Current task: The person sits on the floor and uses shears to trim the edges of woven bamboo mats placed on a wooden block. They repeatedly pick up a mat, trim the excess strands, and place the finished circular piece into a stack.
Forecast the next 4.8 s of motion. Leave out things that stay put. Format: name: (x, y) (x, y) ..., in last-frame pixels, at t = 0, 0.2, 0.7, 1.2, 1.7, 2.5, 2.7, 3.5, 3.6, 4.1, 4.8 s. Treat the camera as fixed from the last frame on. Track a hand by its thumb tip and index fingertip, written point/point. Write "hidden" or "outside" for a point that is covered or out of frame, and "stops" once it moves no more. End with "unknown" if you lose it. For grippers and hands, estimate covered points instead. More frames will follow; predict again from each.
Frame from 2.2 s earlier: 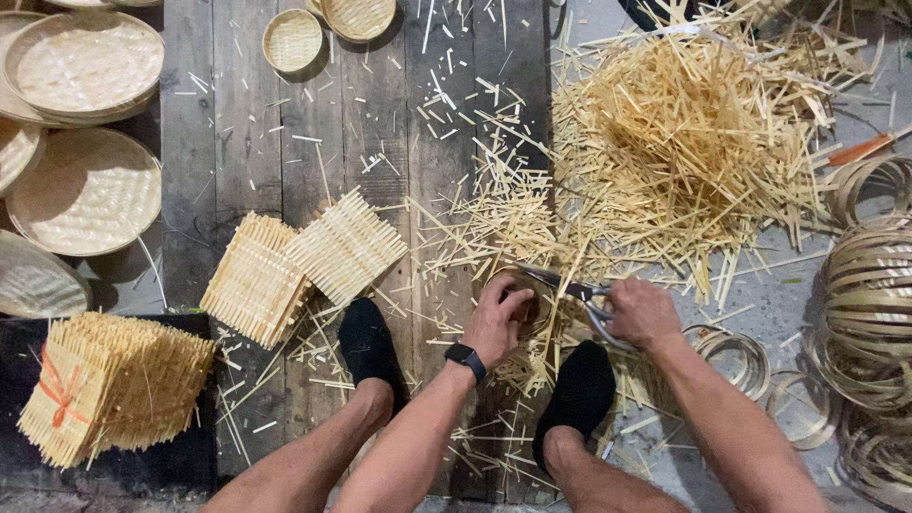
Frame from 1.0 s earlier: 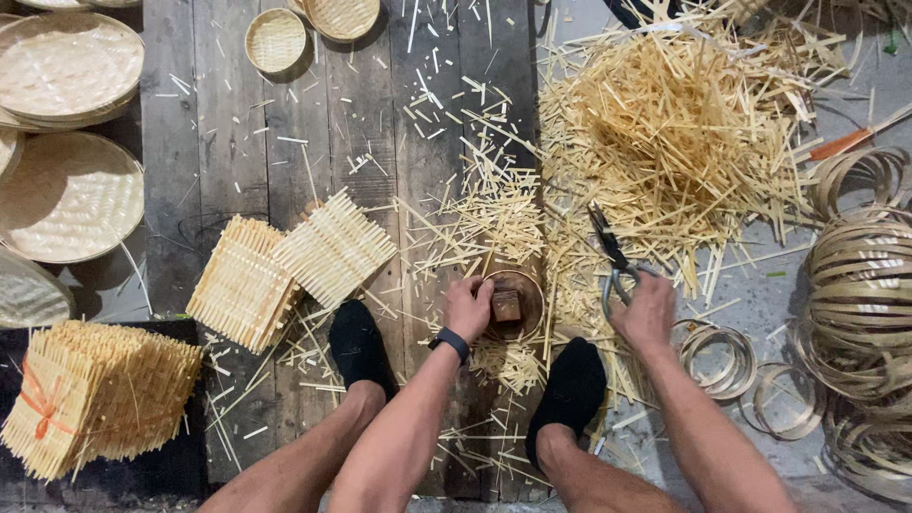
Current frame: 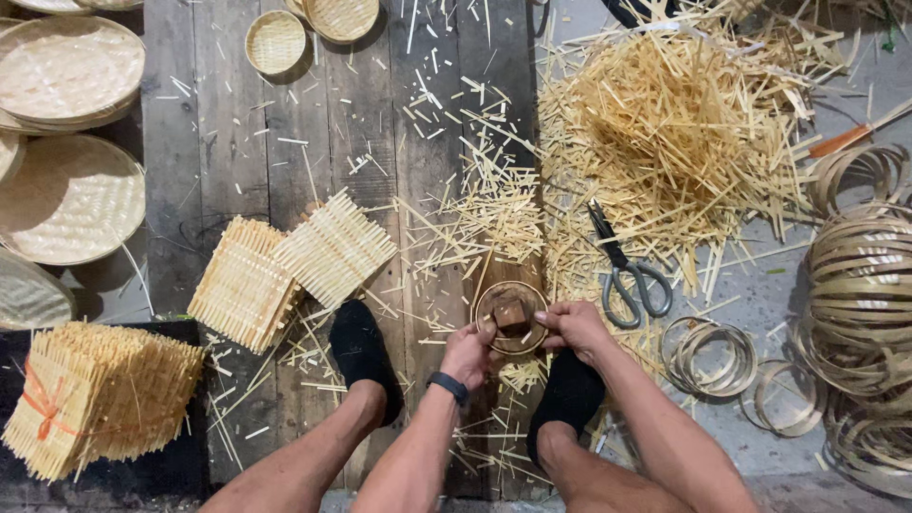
small round bamboo basket: (510, 316) (511, 315) (512, 314) (516, 310) (437, 189) outside stops
round wooden mold with handle: (510, 313) (509, 312) (510, 310) (530, 318) (537, 331) (502, 310) (503, 310) hidden hidden hidden hidden
woven bamboo mat: (335, 249) (335, 249) (335, 249) (335, 249) (335, 249) (337, 249) (334, 248) (499, 307) (501, 305) (526, 303) (526, 303)
thin bamboo ring: hidden hidden hidden hidden hidden hidden hidden hidden hidden (739, 349) (625, 332)
left hand: (491, 325)/(495, 321) (492, 321)/(495, 318) (488, 320)/(493, 312) (507, 298)/(507, 289) (393, 226)/(415, 219) (364, 271)/(355, 245) (357, 273)/(350, 251) (466, 308)/(458, 298) (465, 307)/(456, 297) (441, 291)/(425, 277) (549, 291)/(552, 276)
right hand: (537, 314)/(539, 318) (535, 313)/(539, 318) (535, 321)/(538, 329) (520, 324)/(534, 324) (551, 328)/(550, 337) (522, 318)/(517, 315) (530, 314)/(528, 314) (534, 306)/(543, 310) (534, 305)/(541, 305) (765, 361)/(784, 363) (670, 378)/(671, 372)

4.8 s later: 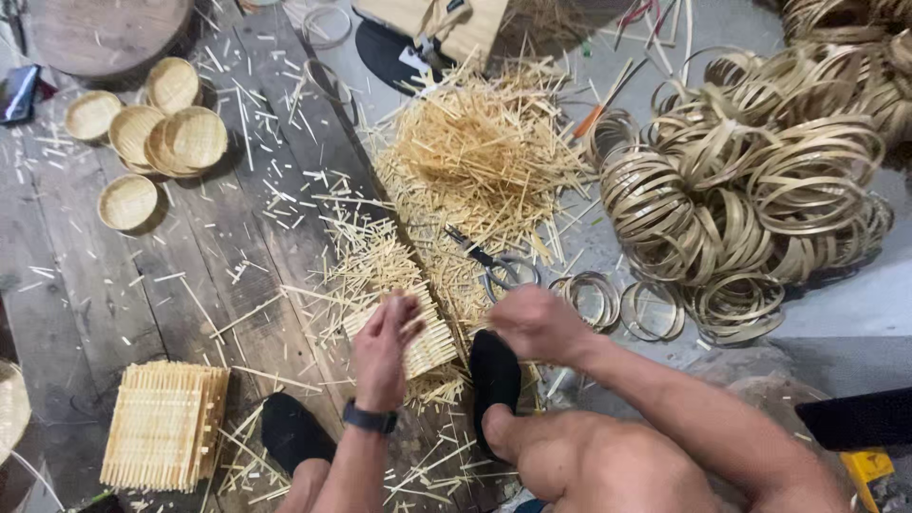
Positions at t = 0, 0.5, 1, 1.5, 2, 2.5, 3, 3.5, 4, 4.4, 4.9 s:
thin bamboo ring: (453, 311) (429, 399) (416, 404) (390, 359) (384, 356) (392, 335) (407, 338) stops
left hand: (392, 310)/(396, 301) (354, 337)/(384, 340) (310, 338)/(354, 374) (341, 326)/(353, 341) (343, 322)/(343, 347) (350, 328)/(351, 328) (374, 345)/(368, 342) (374, 343)/(370, 340) (371, 340)/(367, 340) (368, 338)/(366, 342) (385, 308)/(385, 305)
right hand: (498, 327)/(497, 322) (389, 357)/(378, 345) (341, 376)/(356, 367) (401, 300)/(395, 327) (398, 299)/(412, 326) (419, 317)/(422, 310) (431, 319)/(435, 312) (430, 319)/(435, 311) (432, 320)/(436, 313) (430, 319)/(435, 313) (410, 366)/(413, 381)

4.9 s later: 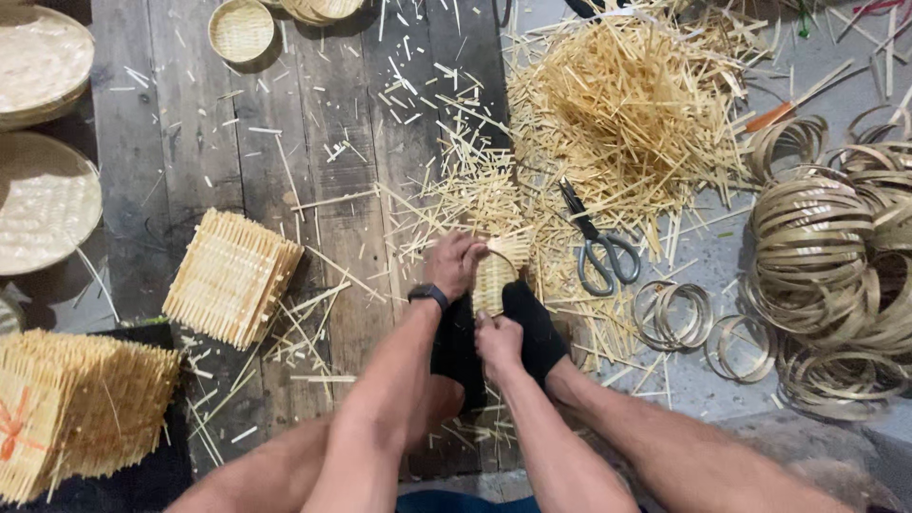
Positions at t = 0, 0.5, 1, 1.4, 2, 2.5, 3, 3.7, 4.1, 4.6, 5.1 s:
gray-handled shears: (593, 238) (593, 238) (593, 238) (593, 238) (593, 238) (579, 243) (585, 280) (570, 293) (556, 302) (562, 288) (554, 271)
round wooden mold with handle: hidden hidden hidden hidden (502, 246) (491, 277) (500, 281) (494, 276) (496, 278) (500, 270) (504, 269)
woven bamboo mat: (493, 274) (487, 272) (482, 276) (481, 279) (509, 243) (490, 275) (495, 278) (496, 273) (494, 276) (497, 268) (499, 268)
left hand: (482, 248)/(482, 245) (478, 241)/(477, 242) (468, 241)/(454, 241) (457, 257)/(450, 272) (507, 268)/(508, 255) (497, 295)/(474, 257) (501, 305)/(506, 262) (503, 302)/(491, 265) (496, 300)/(489, 266) (519, 281)/(486, 259) (514, 283)/(494, 255)
right hand: (478, 311)/(476, 326) (502, 256)/(515, 263) (497, 235)/(507, 245) (473, 241)/(482, 248) (720, 231)/(730, 229) (591, 290)/(607, 264) (577, 305)/(596, 304) (564, 313)/(585, 309) (546, 315)/(563, 333) (575, 317)/(596, 292) (566, 289)/(587, 280)

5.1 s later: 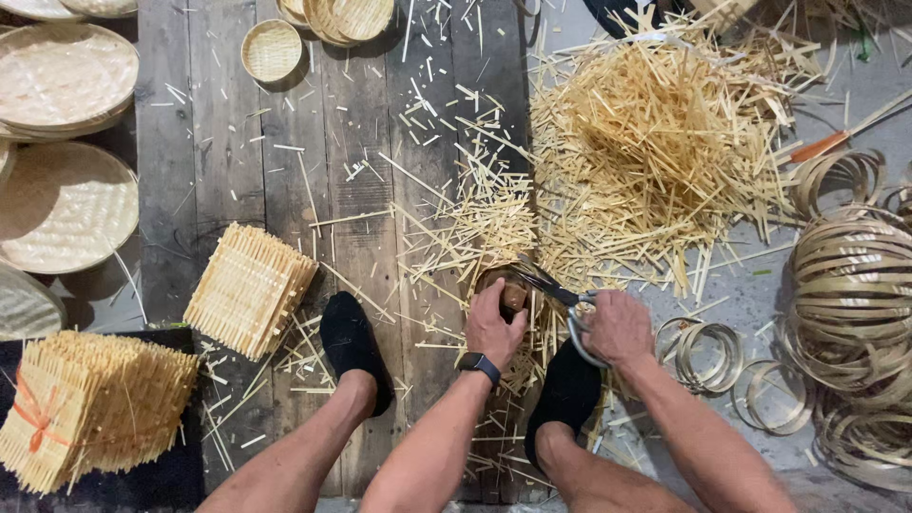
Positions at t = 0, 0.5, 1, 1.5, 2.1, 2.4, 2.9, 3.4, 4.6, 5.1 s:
gray-handled shears: (567, 299) (579, 299) (577, 296) (572, 297) (571, 298) (562, 294) (568, 296) (572, 297) (639, 274) (639, 274)
woven bamboo mat: (506, 294) (508, 299) (504, 295) (506, 301) (505, 301) (506, 301) (503, 300) (508, 300) (511, 312) (515, 307)
left hand: (520, 311)/(501, 280) (502, 322)/(509, 285) (510, 321)/(512, 288) (499, 320)/(511, 291) (503, 316)/(510, 284) (502, 317)/(508, 281) (510, 319)/(512, 280) (508, 322)/(518, 283) (479, 297)/(492, 297) (493, 306)/(492, 299)
right hand: (579, 319)/(604, 310) (598, 309)/(611, 300) (592, 311)/(610, 295) (580, 318)/(603, 298) (590, 312)/(604, 303) (580, 307)/(596, 291) (585, 307)/(601, 298) (590, 316)/(601, 306) (543, 313)/(541, 317) (545, 306)/(551, 312)

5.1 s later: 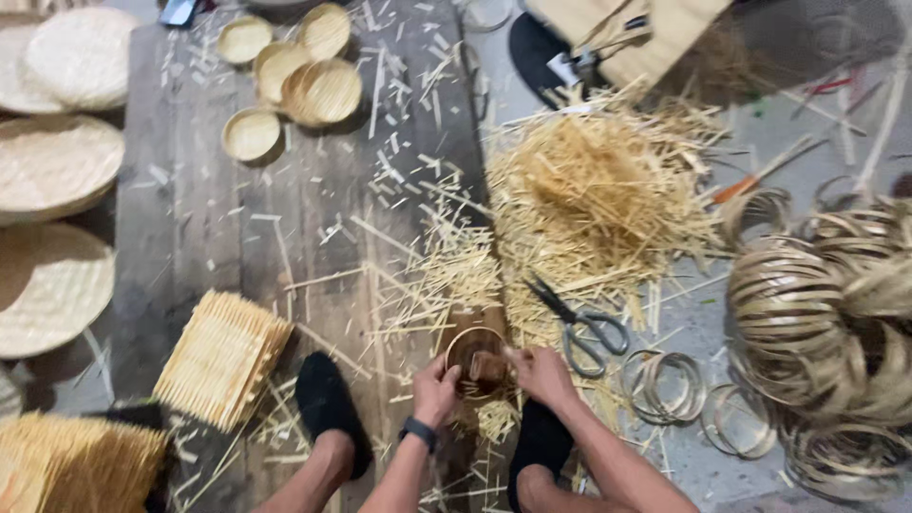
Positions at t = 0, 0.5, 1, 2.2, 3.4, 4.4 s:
round wooden mold with handle: (483, 365) (493, 358) (522, 353) (470, 343) (472, 341) hidden
woven bamboo mat: (479, 362) (489, 350) (365, 152) (320, 55) stops
woven bamboo mat: (221, 359) (221, 359) (221, 359) (237, 338) (254, 323) (477, 350)
left hand: (460, 364)/(459, 358) (474, 331)/(477, 329) (388, 263)/(404, 266) (259, 340)/(250, 333) (223, 300)/(207, 305) (443, 337)/(430, 321)
right hand: (508, 359)/(515, 365) (495, 367)/(507, 362) (537, 348)/(530, 356) (493, 351)/(491, 361) (503, 349)/(500, 358) (505, 329)/(511, 325)

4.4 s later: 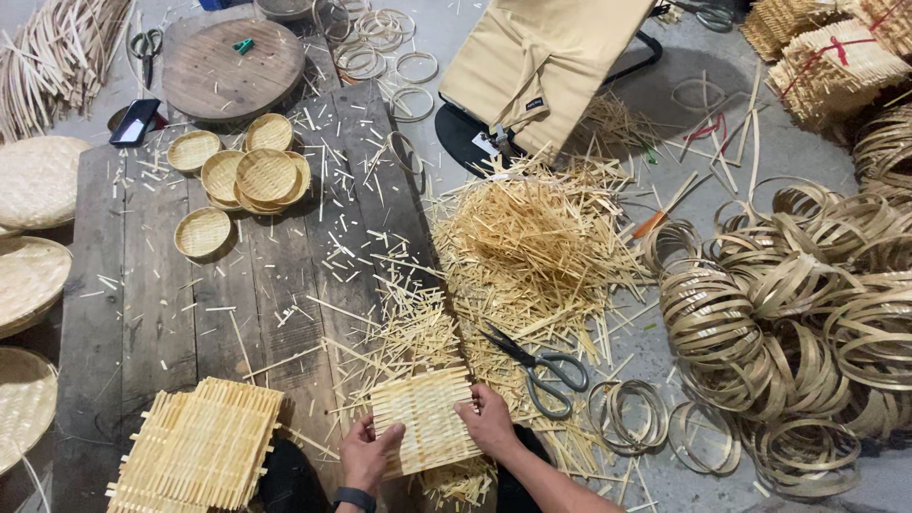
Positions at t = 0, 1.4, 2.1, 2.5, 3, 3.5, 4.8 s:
thin bamboo ring: hidden (630, 422) (500, 425) (470, 512) (445, 495) (423, 429) (422, 411)
left hand: (398, 427)/(384, 412) (352, 423)/(333, 415) (471, 427)/(477, 397) (383, 405)/(420, 448) (366, 394)/(384, 451) (371, 382)/(385, 399) (387, 417)/(382, 409)
right hand: (457, 406)/(463, 400) (636, 428)/(644, 427) (501, 434)/(516, 386) (423, 453)/(433, 450) (389, 453)/(405, 440) (452, 367)/(446, 393) (449, 398)/(455, 391)

